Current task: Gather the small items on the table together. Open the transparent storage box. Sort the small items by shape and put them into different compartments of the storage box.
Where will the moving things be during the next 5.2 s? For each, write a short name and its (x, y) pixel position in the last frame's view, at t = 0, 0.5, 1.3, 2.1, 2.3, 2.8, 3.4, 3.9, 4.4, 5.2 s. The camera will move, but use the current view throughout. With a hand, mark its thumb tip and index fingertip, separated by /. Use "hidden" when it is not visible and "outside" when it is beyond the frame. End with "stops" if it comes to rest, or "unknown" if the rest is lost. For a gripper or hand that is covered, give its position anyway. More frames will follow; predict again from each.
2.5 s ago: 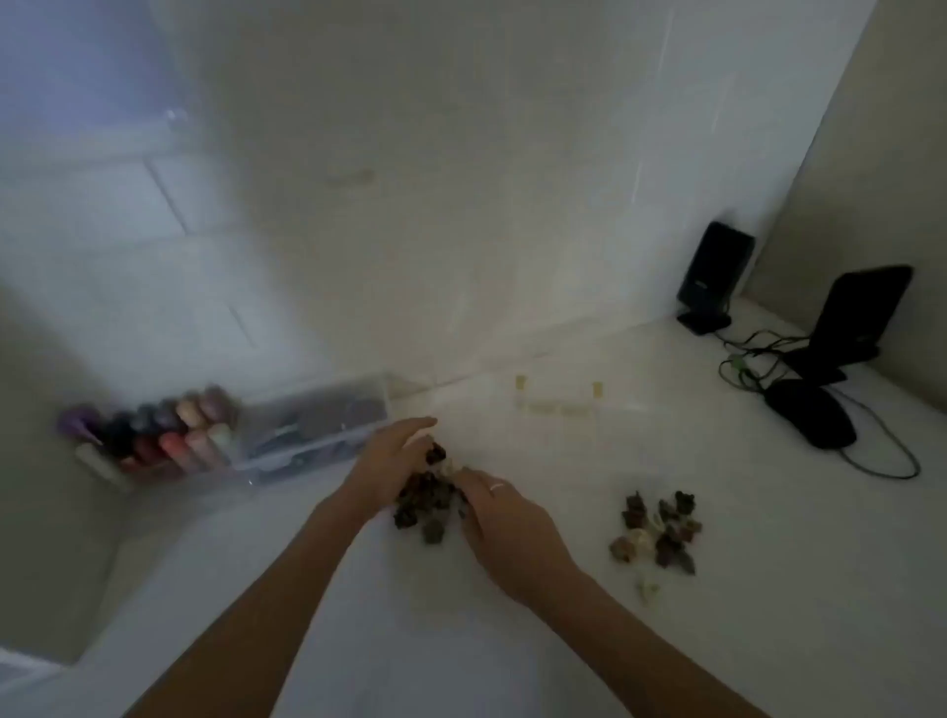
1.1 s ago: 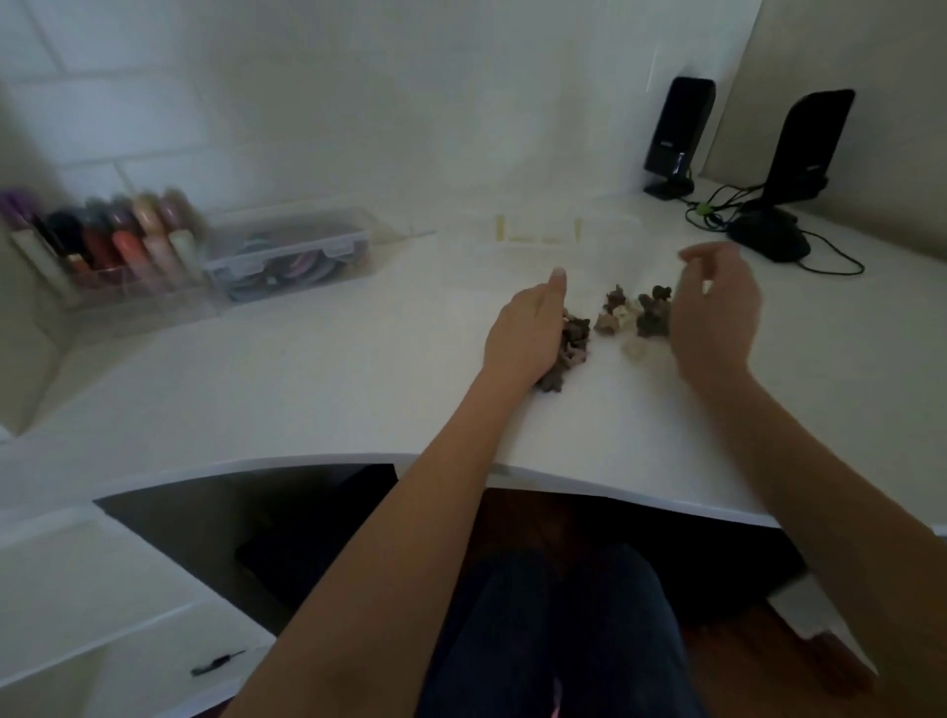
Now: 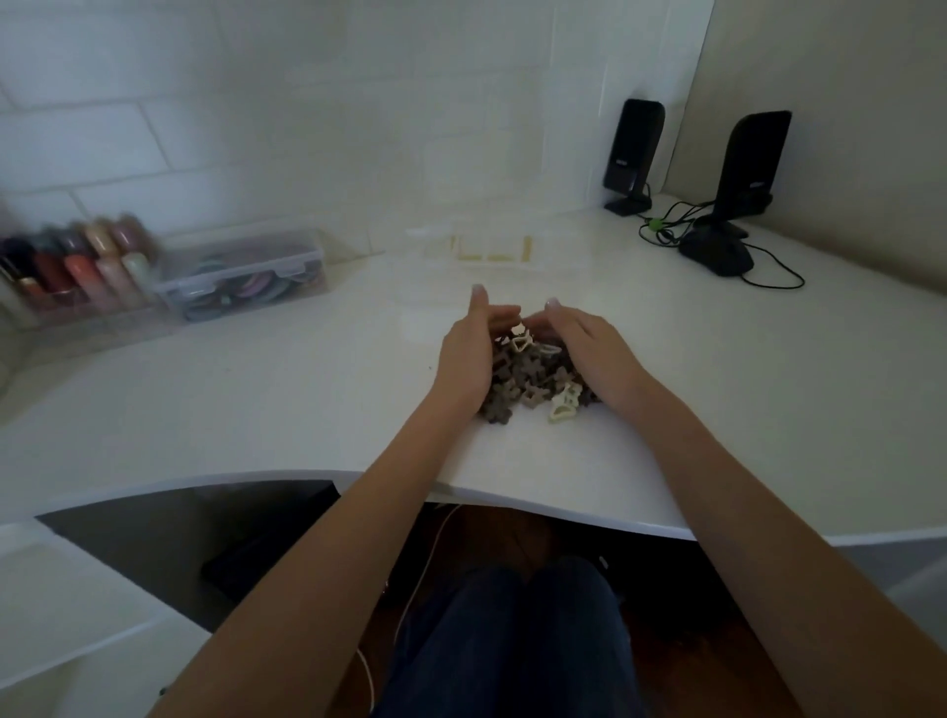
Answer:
clear storage box with yellow handle: (491, 269) (491, 269) (491, 269) (454, 298) (447, 299) (461, 286) (492, 281) (513, 271) (496, 283) (488, 277)
pile of small hair clips: (533, 378) (506, 389) (486, 363) stops
cream rectangular hair clip: hidden hidden (514, 341) (514, 341) (514, 341) (506, 325) (451, 272) (393, 288) (345, 254) (345, 254)
dark brown rectangular hair clip: hidden hidden (475, 330) (475, 330) (475, 330) (475, 330) (475, 330) (472, 326) (469, 322) (465, 305)
left hand: (474, 286)/(526, 313) (471, 294)/(518, 306) (381, 242)/(389, 263) (345, 243)/(360, 242) (347, 249)/(363, 258) (353, 241)/(355, 243) (389, 243)/(391, 234) (411, 239)/(407, 211) (396, 254)/(376, 225) (396, 246)/(396, 222)
right hand: (546, 299)/(519, 323) (476, 427)/(482, 333) (561, 256)/(553, 255) (513, 298)/(516, 276) (500, 300)/(495, 266) (487, 348)/(492, 333) (469, 297)/(486, 275) (430, 307)/(425, 305) (484, 322)/(475, 314) (465, 326)/(484, 315)

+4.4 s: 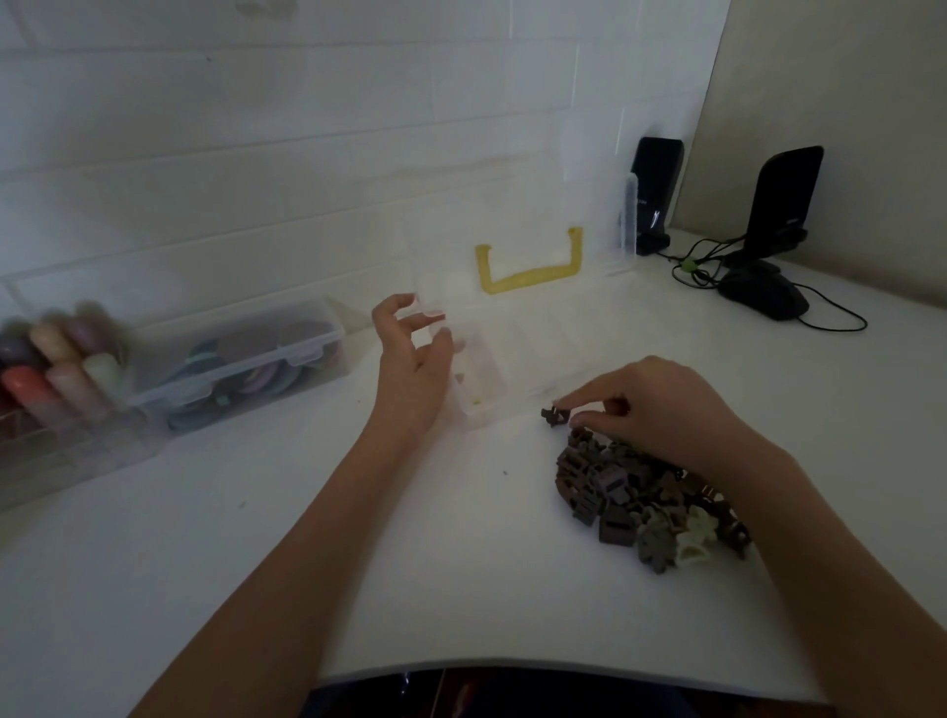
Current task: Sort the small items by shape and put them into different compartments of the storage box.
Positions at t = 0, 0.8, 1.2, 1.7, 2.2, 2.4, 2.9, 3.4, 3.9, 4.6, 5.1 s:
clear storage box with yellow handle: (545, 348) (539, 343) (555, 335) (597, 330) (544, 344) (539, 341) (543, 341) (548, 342) (551, 341) (536, 350) (536, 355)
dark brown rectangular hair clip: (555, 416) (569, 406) (537, 366) (503, 372) (466, 379) stops
brown star hair clip: hidden hidden hidden hidden hidden (565, 442) (558, 440) (541, 384) (537, 369) (501, 404) (501, 404)
brown rectangular hair clip: hidden hidden hidden hidden (559, 461) (559, 461) (559, 461) (559, 461) (559, 461) (559, 461) (535, 453)
left hand: (441, 331)/(416, 298) (446, 324)/(444, 295) (460, 326)/(458, 291) (497, 345)/(498, 301) (456, 334)/(451, 294) (452, 337)/(448, 296) (450, 341)/(447, 293) (453, 341)/(450, 290) (455, 348)/(459, 295) (438, 347)/(434, 289) (453, 365)/(433, 286)
right hand: (566, 411)/(550, 400) (552, 422)/(574, 407) (538, 387)/(537, 371) (519, 397)/(517, 407) (553, 392)/(542, 387) (569, 431)/(552, 419) (556, 439)/(544, 431) (530, 410)/(546, 378) (543, 377)/(541, 364) (532, 442)/(529, 433) (521, 444)/(526, 444)

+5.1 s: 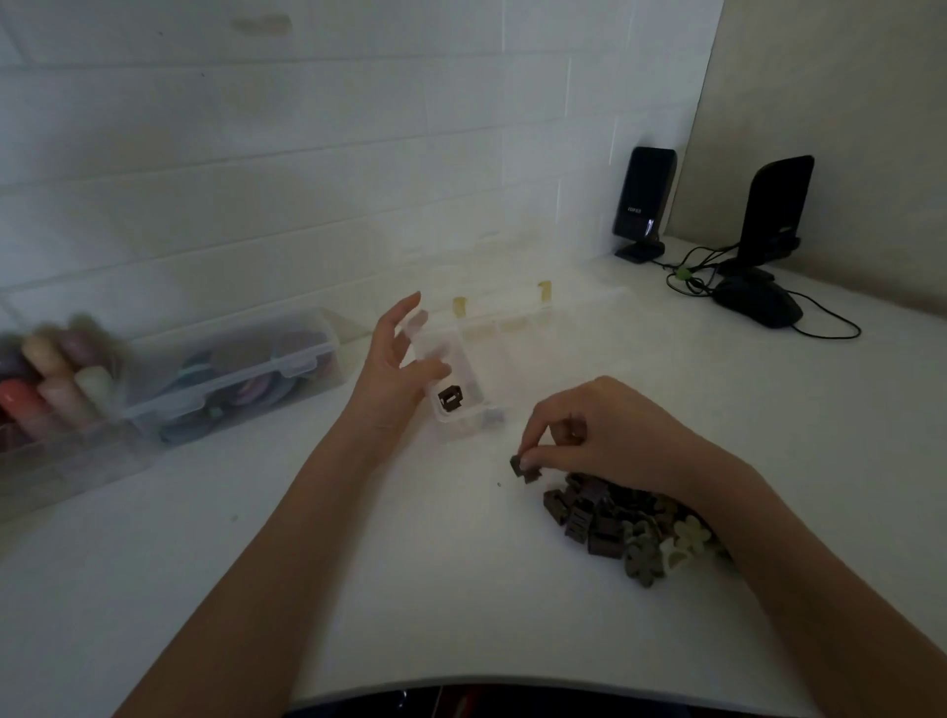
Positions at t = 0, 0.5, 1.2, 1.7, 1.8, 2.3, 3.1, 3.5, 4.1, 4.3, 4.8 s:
clear storage box with yellow handle: (530, 364) (555, 365) (549, 371) (552, 378) (551, 375) (541, 371) (546, 365) (553, 364) (553, 365) (547, 366) (542, 370)
brown rectangular hair clip: (525, 466) (478, 374) (443, 391) stops
gray-brown star hair clip: hidden hidden hidden (596, 442) (596, 442) (594, 442) (562, 388) (517, 374) (502, 407) (487, 407) (487, 407)
left hand: (447, 375)/(426, 296) (468, 346)/(456, 303) (475, 364)/(463, 305) (480, 366)/(466, 298) (477, 366)/(465, 296) (464, 360)/(454, 294) (457, 371)/(452, 294) (456, 381)/(457, 293) (447, 383)/(459, 295) (444, 376)/(456, 297) (456, 353)/(457, 304)
right hand: (514, 456)/(519, 455) (488, 367)/(487, 368) (513, 351)/(508, 354) (622, 434)/(618, 435) (621, 433)/(609, 430) (608, 427)/(591, 431) (576, 375)/(573, 379) (520, 360)/(522, 367) (535, 377)/(511, 392) (501, 368)/(490, 368) (585, 487)/(560, 468)

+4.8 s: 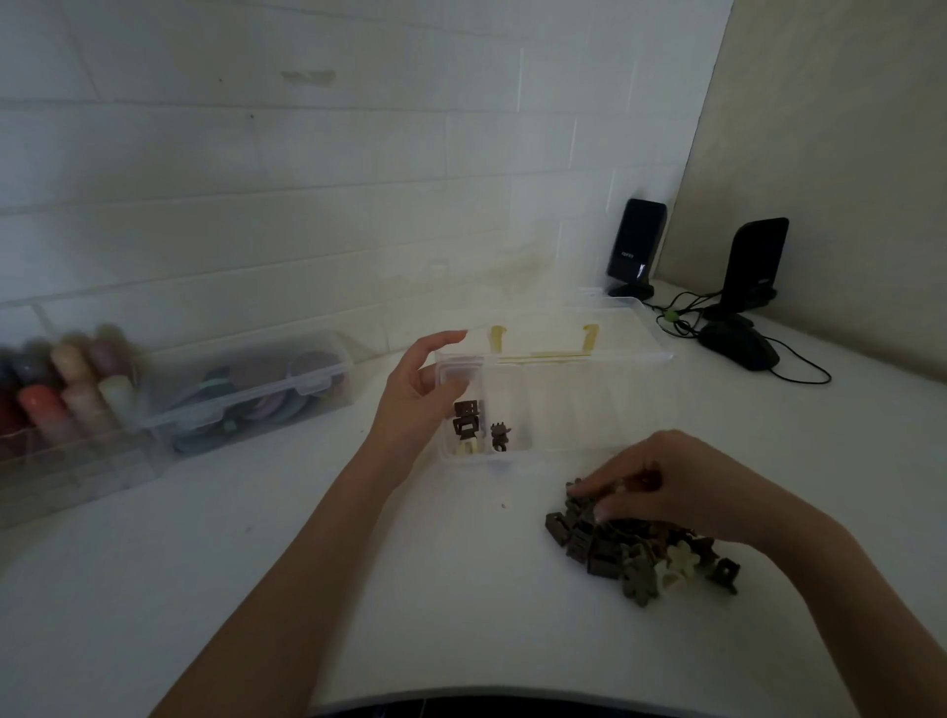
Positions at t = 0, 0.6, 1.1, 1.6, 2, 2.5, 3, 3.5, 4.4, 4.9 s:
gray-brown rectangular hair clip: (587, 511) (582, 497) (570, 473) (545, 441) (462, 407) stops
brown rectangular hair clip: (558, 527) (558, 527) (558, 527) (558, 527) (558, 527) (558, 527) (558, 527) (530, 509) (462, 434) (466, 445)
left hand: (468, 380)/(472, 335) (459, 387)/(470, 340) (461, 385)/(469, 342) (466, 375)/(470, 340) (441, 348)/(464, 340) stops
right hand: (587, 511)/(564, 492) (568, 501)/(541, 479) (568, 462)/(560, 464) (551, 430)/(535, 423) (466, 393)/(457, 399) (462, 388)/(453, 400) (545, 496)/(528, 469) (538, 489)/(535, 494) (458, 401)/(462, 408) (552, 531)/(542, 518)

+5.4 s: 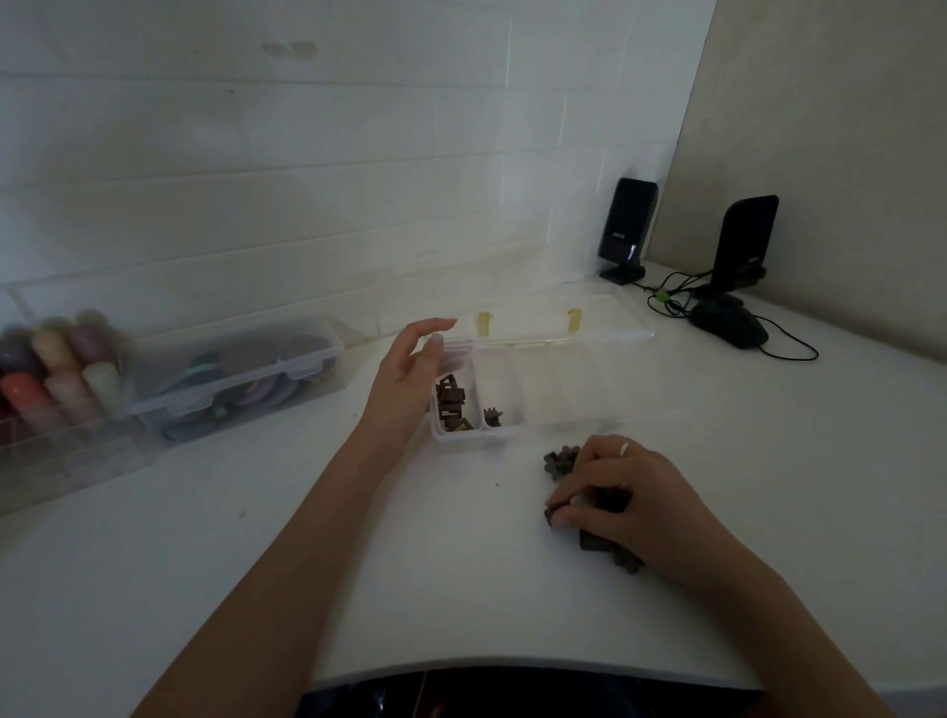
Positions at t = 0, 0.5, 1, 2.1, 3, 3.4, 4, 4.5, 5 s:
brown rectangular hair clip: (559, 512) (566, 498) (566, 491) (447, 396) (450, 409) stops
gray-brown flower hair clip: hidden hidden hidden hidden hidden hidden (588, 456) (544, 376) (541, 438)
left hand: (437, 335)/(460, 327) (438, 336)/(461, 327) (441, 336)/(461, 327) (445, 336)/(465, 325) (441, 336)/(457, 329) (441, 336)/(458, 329) (444, 336)/(460, 327) (465, 358)/(462, 318) (473, 363)/(461, 312)
right hand: (547, 519)/(546, 500) (544, 524)/(552, 488) (552, 511)/(547, 477) (448, 384)/(445, 389) (599, 461)/(591, 465) (576, 481)/(559, 471) (583, 465)/(564, 436) (548, 373)/(546, 366) (534, 414)/(520, 421)

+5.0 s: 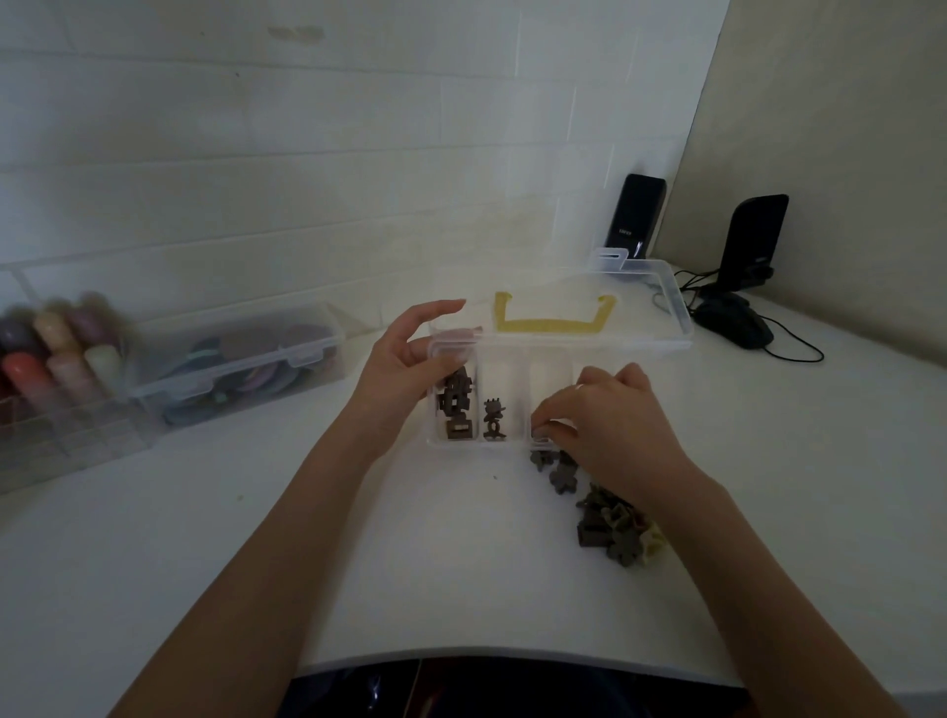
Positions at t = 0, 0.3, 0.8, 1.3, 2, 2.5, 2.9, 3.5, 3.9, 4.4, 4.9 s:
clear storage box with yellow handle: (547, 379) (544, 377) (524, 370) (526, 373) (529, 381) stops
gray-brown flower hair clip: (540, 431) (535, 423) (521, 420) stops
gray-brown flower hair clip: (542, 457) (542, 457) (541, 455) (532, 424) (520, 392) (517, 406) (515, 406) (515, 406) (515, 406) (515, 406) hidden
gray-brown flower hair clip: (564, 478) (564, 478) (564, 478) (564, 478) (564, 478) (564, 478) (564, 478) (574, 478) (583, 451) (534, 366) (522, 397)
left hand: (474, 355)/(463, 303) (467, 354)/(462, 303) (445, 348)/(442, 301) (447, 349)/(448, 303) (445, 353)/(450, 310) (448, 349)/(450, 309) (448, 349)/(448, 309) (447, 348)/(449, 309) (449, 349)/(449, 310) (446, 351)/(448, 311) (440, 358)/(448, 312)
right hand: (533, 407)/(519, 414) (543, 412)/(529, 403) (538, 435)/(540, 430) (526, 430)/(536, 426) (505, 384)/(520, 386) (520, 383)/(511, 387) (573, 473)/(558, 450) (572, 461)/(564, 464) (592, 437)/(581, 432) (539, 361)/(532, 361) (550, 372)/(541, 390)

